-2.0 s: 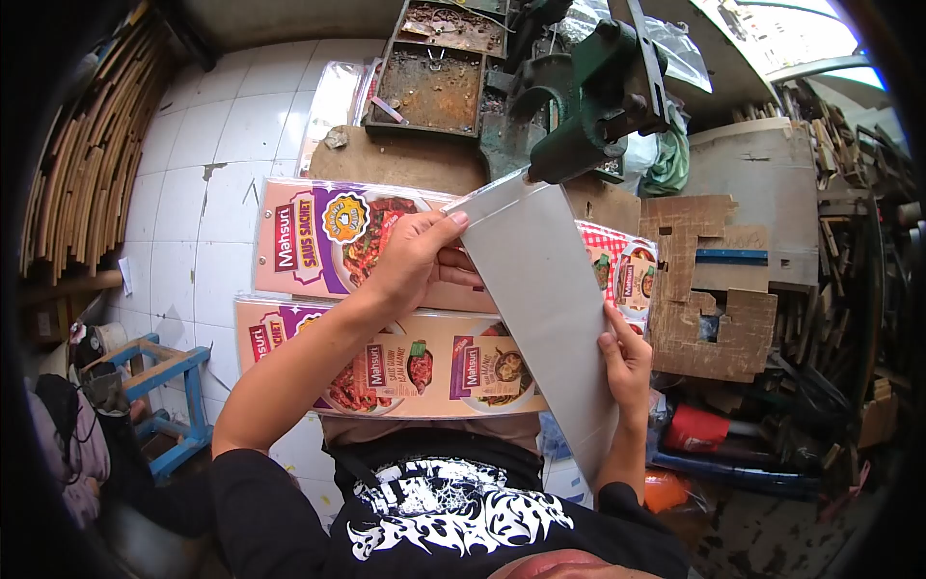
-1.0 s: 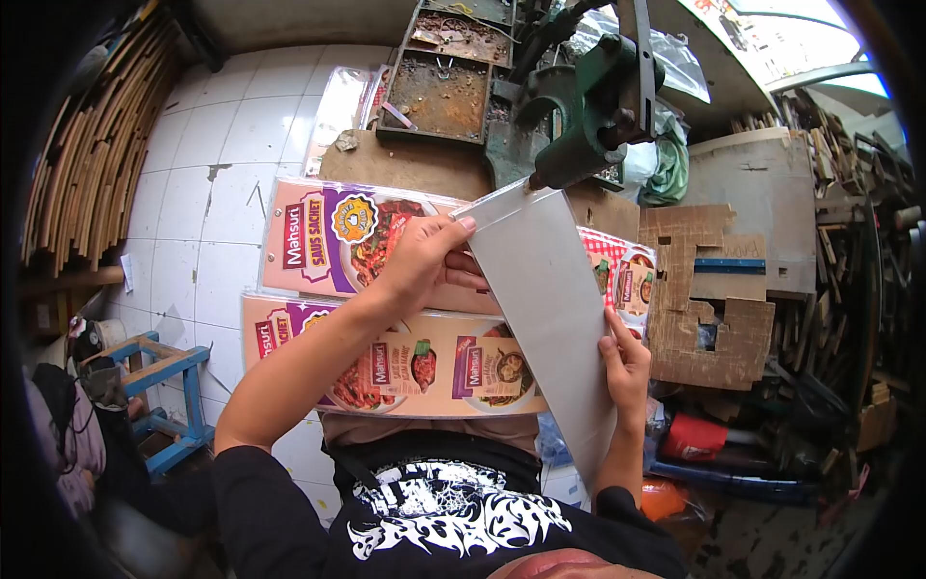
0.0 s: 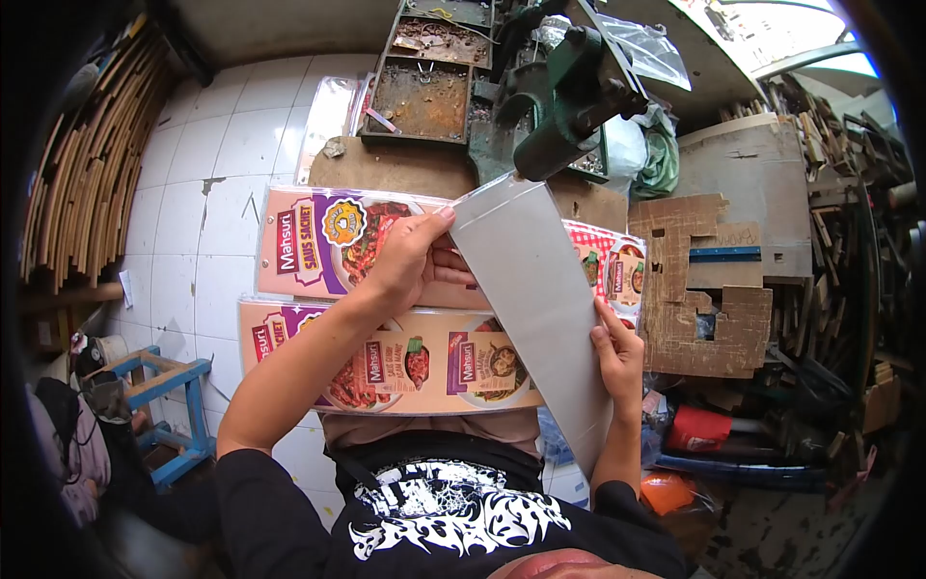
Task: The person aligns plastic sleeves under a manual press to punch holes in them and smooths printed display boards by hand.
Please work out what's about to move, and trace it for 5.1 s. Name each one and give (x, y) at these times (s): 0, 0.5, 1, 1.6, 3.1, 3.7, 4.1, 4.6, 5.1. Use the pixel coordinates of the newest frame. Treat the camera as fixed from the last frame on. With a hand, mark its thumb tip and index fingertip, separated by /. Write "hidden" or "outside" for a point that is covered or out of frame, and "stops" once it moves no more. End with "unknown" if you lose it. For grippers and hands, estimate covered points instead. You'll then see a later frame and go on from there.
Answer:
printed display board in clear plastic sleeve: (543, 308) (543, 306) (542, 308) (629, 374) (462, 452) (520, 362) (515, 354) (508, 349) (505, 349)
left hand: (448, 207)/(475, 229) (448, 209)/(474, 232) (445, 209)/(473, 228) (469, 227)/(492, 258) (249, 418)/(317, 285) (362, 337)/(385, 310) (361, 325)/(381, 302) (359, 321)/(384, 300) (358, 323)/(377, 297)
right hand: (595, 327)/(599, 300) (594, 328)/(598, 301) (593, 324)/(597, 295) (619, 395)/(566, 395) (540, 412)/(533, 420) (586, 240)/(585, 236) (573, 136)/(573, 133) (563, 134)/(562, 127) (525, 186)/(531, 158)

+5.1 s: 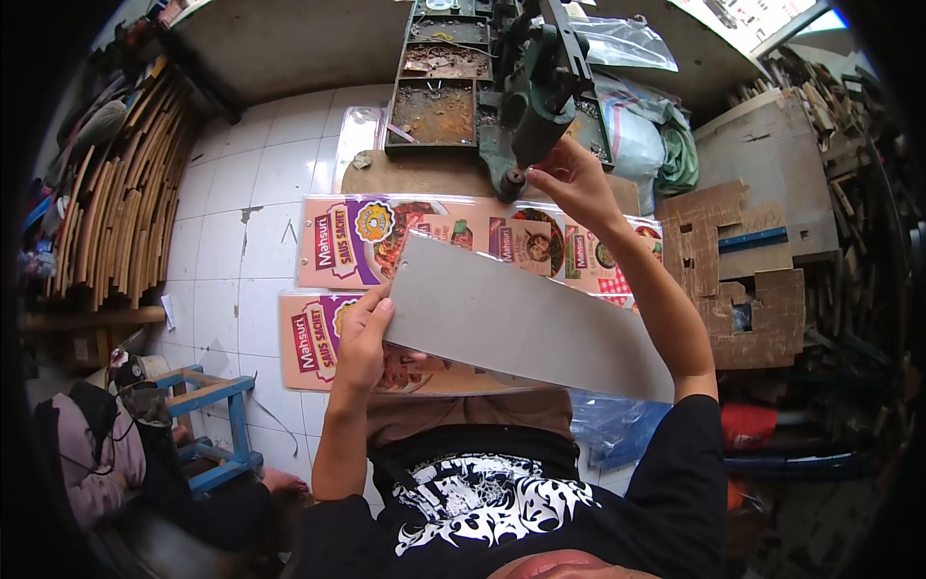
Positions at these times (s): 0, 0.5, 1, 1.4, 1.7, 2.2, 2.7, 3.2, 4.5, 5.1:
printed display board in clear plastic sleeve: (524, 321) (522, 323) (524, 325) (527, 324) (526, 322) (527, 322) (530, 315) (569, 301) (575, 272) (574, 273)
left hand: (387, 300)/(405, 280) (387, 301)/(409, 281) (386, 299)/(409, 281) (388, 298)/(405, 276) (389, 298)/(406, 277) (388, 298)/(405, 277) (400, 286)/(417, 256) (481, 216)/(488, 218) (502, 201)/(512, 202) (501, 200)/(511, 207)
right hand: (529, 174)/(532, 150) (522, 174)/(527, 140) (553, 187)/(553, 157) (525, 187)/(524, 162) (511, 184)/(506, 171) (534, 181)/(531, 163) (605, 318)/(597, 280) (615, 332)/(620, 292) (615, 299)/(622, 268) (616, 300)/(621, 269)

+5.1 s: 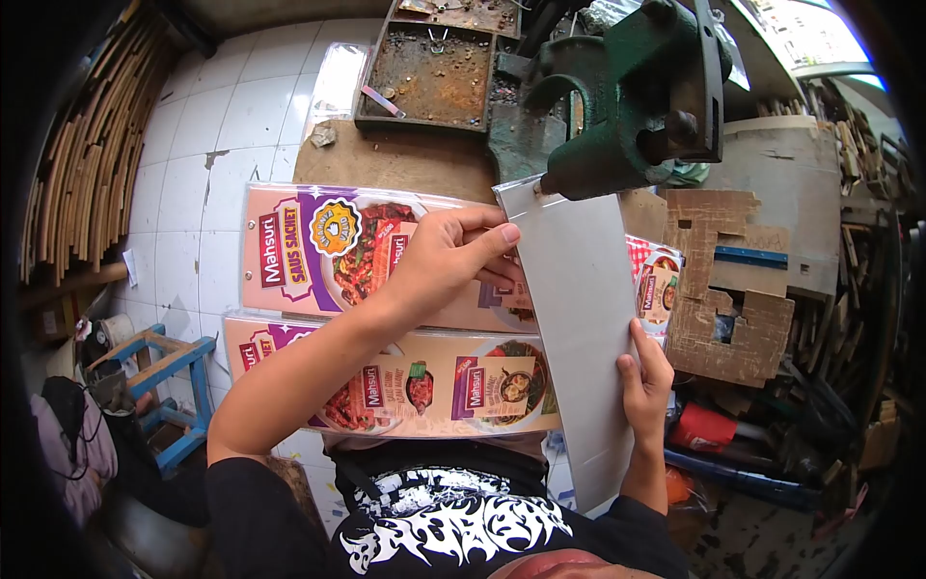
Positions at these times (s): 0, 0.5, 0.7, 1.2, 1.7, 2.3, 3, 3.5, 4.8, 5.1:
printed display board in clear plastic sleeve: (586, 330) (585, 333) (585, 334) (583, 333) (586, 333) (591, 338) (645, 409) (634, 416) (465, 435) (416, 482)
left hand: (513, 230)/(523, 234) (513, 230)/(523, 235) (515, 231)/(522, 234) (514, 230)/(521, 240) (512, 230)/(518, 241) (508, 252)/(519, 254) (529, 296)/(534, 291) unknown
right hand: (622, 354)/(636, 320) (621, 357)/(635, 322) (622, 355)/(635, 323) (622, 356)/(636, 323) (621, 355)/(635, 322) (632, 374)/(650, 343) (625, 453)/(556, 479) (622, 467)/(547, 489) (501, 485)/(460, 480) (486, 501)/(440, 493)

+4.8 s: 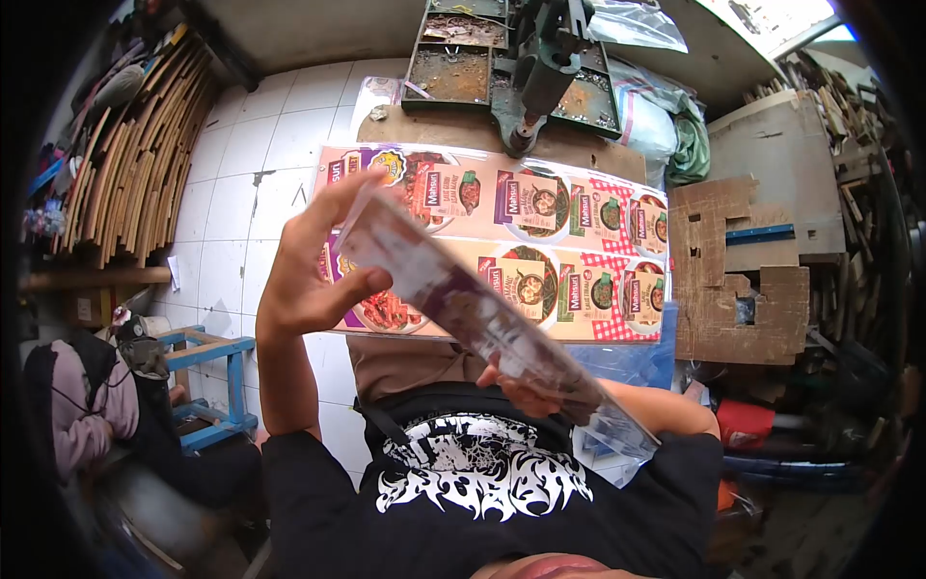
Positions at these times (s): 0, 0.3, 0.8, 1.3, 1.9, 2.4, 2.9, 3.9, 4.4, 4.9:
printed display board in clear plastic sleeve: (485, 321) (439, 386) (497, 272) (503, 212) (502, 211) (504, 206) stops
printed display board in clear plastic sleeve: (499, 282) (499, 282) (499, 282) (499, 282) (499, 282) (499, 282) (488, 293) stops
left hand: (391, 275)/(373, 185) (292, 318)/(283, 304) (251, 277)/(261, 258) (288, 187)/(250, 164) (305, 206)/(296, 200) (315, 204)/(307, 197) (298, 230)/(277, 221) (305, 233)/(302, 218) (306, 234)/(303, 221) (306, 232)/(291, 210)
right hand: (518, 359)/(482, 380) (504, 376)/(462, 392) (754, 320)/(699, 275) (702, 249)/(718, 237) (674, 254)/(677, 244) (677, 251)/(681, 240) (669, 280)/(679, 267) (661, 283)/(667, 257) stops

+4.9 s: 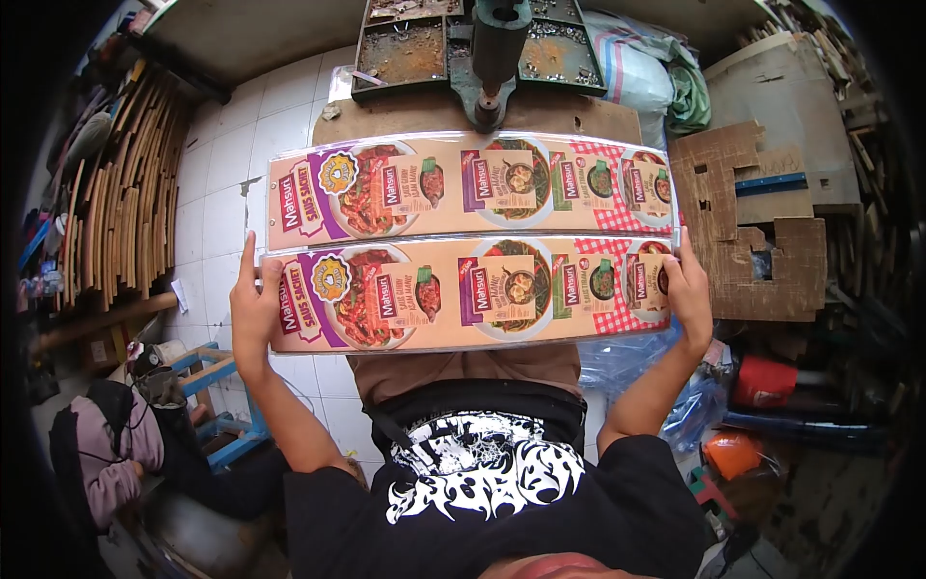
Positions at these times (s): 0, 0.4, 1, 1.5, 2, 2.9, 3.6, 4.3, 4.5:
left hand: (271, 256)/(256, 234) (360, 129)/(350, 104) (392, 75)/(393, 85) stops
right hand: (671, 257)/(677, 230) (623, 111)/(621, 101) (553, 52)/(558, 50) (555, 36)/(560, 37) outside outside (519, 81)/(513, 74) (493, 100)/(485, 88) (491, 104)/(483, 88)

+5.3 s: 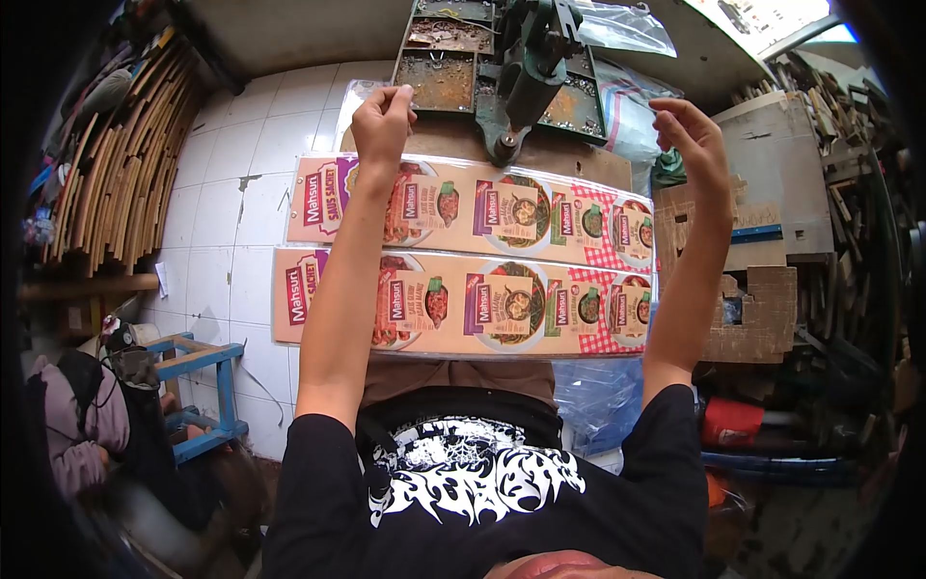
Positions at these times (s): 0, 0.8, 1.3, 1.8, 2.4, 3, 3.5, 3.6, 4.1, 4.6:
printed display board in clear plastic sleeve: (473, 305) (481, 307) (482, 304) (468, 313) (483, 298) (456, 301) (456, 301) (456, 301) (456, 301) (502, 296)
left hand: (406, 87)/(411, 95) (273, 295)/(265, 283) (275, 292)/(266, 285) (272, 293)/(266, 285) (303, 282)/(297, 264) (650, 436)/(668, 418) (651, 467)/(659, 453) (635, 464)/(640, 452) (540, 358)/(563, 338) (277, 289)/(262, 276)
right hand: (659, 117)/(648, 108) (649, 306)/(655, 300) (655, 303)/(657, 300) (681, 295)/(674, 292) (677, 286)/(668, 281) (690, 311)/(683, 305) (667, 299)/(667, 295) (667, 298)/(667, 295) (656, 296)/(657, 291) (652, 301)/(657, 296)

